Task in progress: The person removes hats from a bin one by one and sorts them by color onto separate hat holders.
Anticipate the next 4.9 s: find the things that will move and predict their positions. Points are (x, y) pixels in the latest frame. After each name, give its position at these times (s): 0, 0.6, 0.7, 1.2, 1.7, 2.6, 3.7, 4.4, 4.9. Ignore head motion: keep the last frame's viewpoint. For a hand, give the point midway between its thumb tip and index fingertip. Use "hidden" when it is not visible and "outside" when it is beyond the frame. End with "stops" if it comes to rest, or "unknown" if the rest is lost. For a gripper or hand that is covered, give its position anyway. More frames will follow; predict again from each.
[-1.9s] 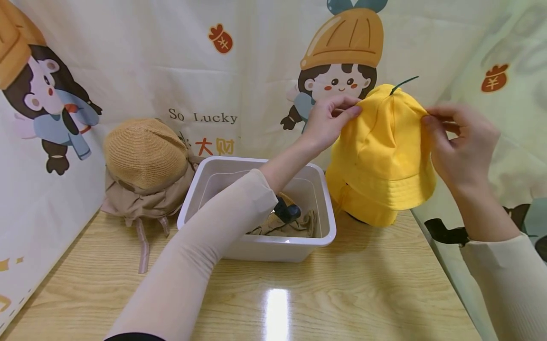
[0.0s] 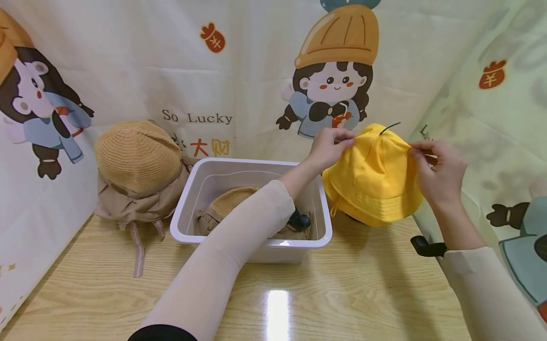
left hand: (357, 138) (356, 142) (359, 142) (394, 168) (382, 172) (380, 178) (377, 178) (376, 176) (373, 177)
right hand: (416, 145) (411, 152) (410, 151) (396, 139) (402, 138) (408, 141) unknown

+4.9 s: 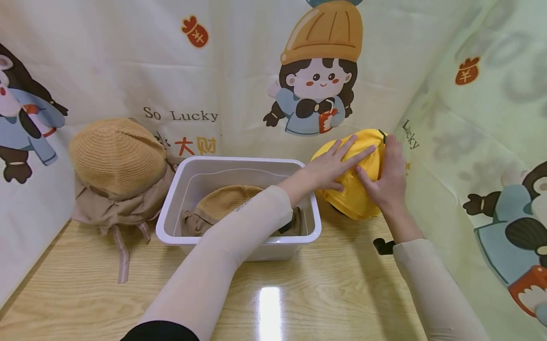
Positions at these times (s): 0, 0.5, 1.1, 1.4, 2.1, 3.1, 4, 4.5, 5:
woven straw hat with tan fabric brim: (226, 203) (226, 203) (226, 203) (226, 203) (226, 203) (226, 203) (221, 214) stops
left hand: (360, 172) (355, 171) (330, 142) (291, 144) (237, 185) (232, 203) (232, 209) (234, 202) (234, 195)
right hand: (374, 150) (372, 145) (371, 149) (334, 170) (287, 211) (285, 215) (284, 215) unknown

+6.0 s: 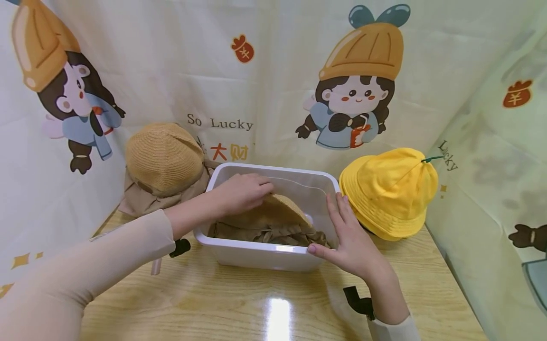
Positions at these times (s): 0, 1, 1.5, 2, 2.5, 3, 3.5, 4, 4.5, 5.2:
woven straw hat with tan fabric brim: (269, 216) (268, 189) (266, 176) (262, 167) (238, 172) (213, 169) (213, 185) (236, 184) (231, 180) (237, 168)
left hand: (266, 195) (257, 158) (252, 141) (246, 125) (233, 111) (199, 99) (211, 116) (222, 120) (250, 139) (218, 122)
right hand: (319, 223) (323, 224) (321, 223) (317, 224) (320, 225) (316, 220) (262, 157) (249, 142) (253, 143) (263, 127)

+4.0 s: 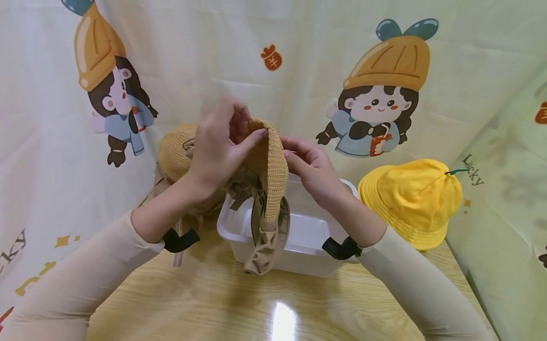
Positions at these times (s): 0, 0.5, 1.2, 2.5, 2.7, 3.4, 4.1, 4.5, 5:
woven straw hat with tan fabric brim: (268, 182) (262, 178) (269, 168) (210, 128) (208, 125) (198, 129) (195, 141) (195, 147) (193, 153)
left hand: (257, 123) (280, 142) (252, 124) (183, 63) (180, 57) (167, 66) (168, 89) (168, 98) (164, 110)
right hand: (277, 145) (281, 145) (292, 131) (252, 90) (250, 87) (231, 94) (226, 111) (223, 118) (218, 125)

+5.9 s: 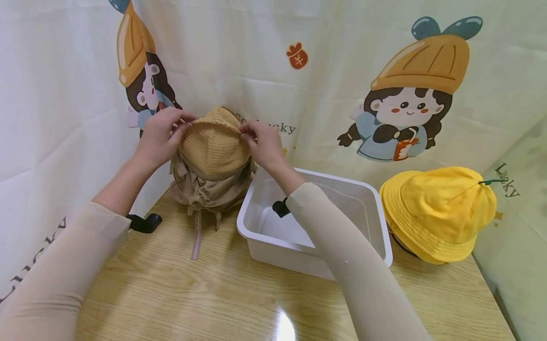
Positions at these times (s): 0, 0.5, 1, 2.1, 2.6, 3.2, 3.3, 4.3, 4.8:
left hand: (190, 118) (212, 147) unknown
right hand: (238, 131) (216, 126) (212, 136) (208, 128) (204, 120) (209, 128) (209, 129) (208, 148) (212, 135)

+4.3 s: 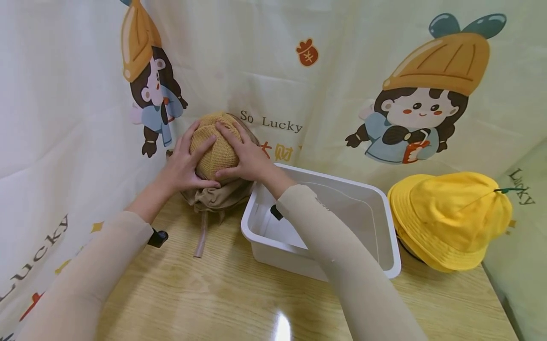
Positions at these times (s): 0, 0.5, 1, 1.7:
left hand: (214, 161) (210, 145) (210, 149) (218, 155)
right hand: (213, 147) (217, 134) (217, 135) (219, 145)

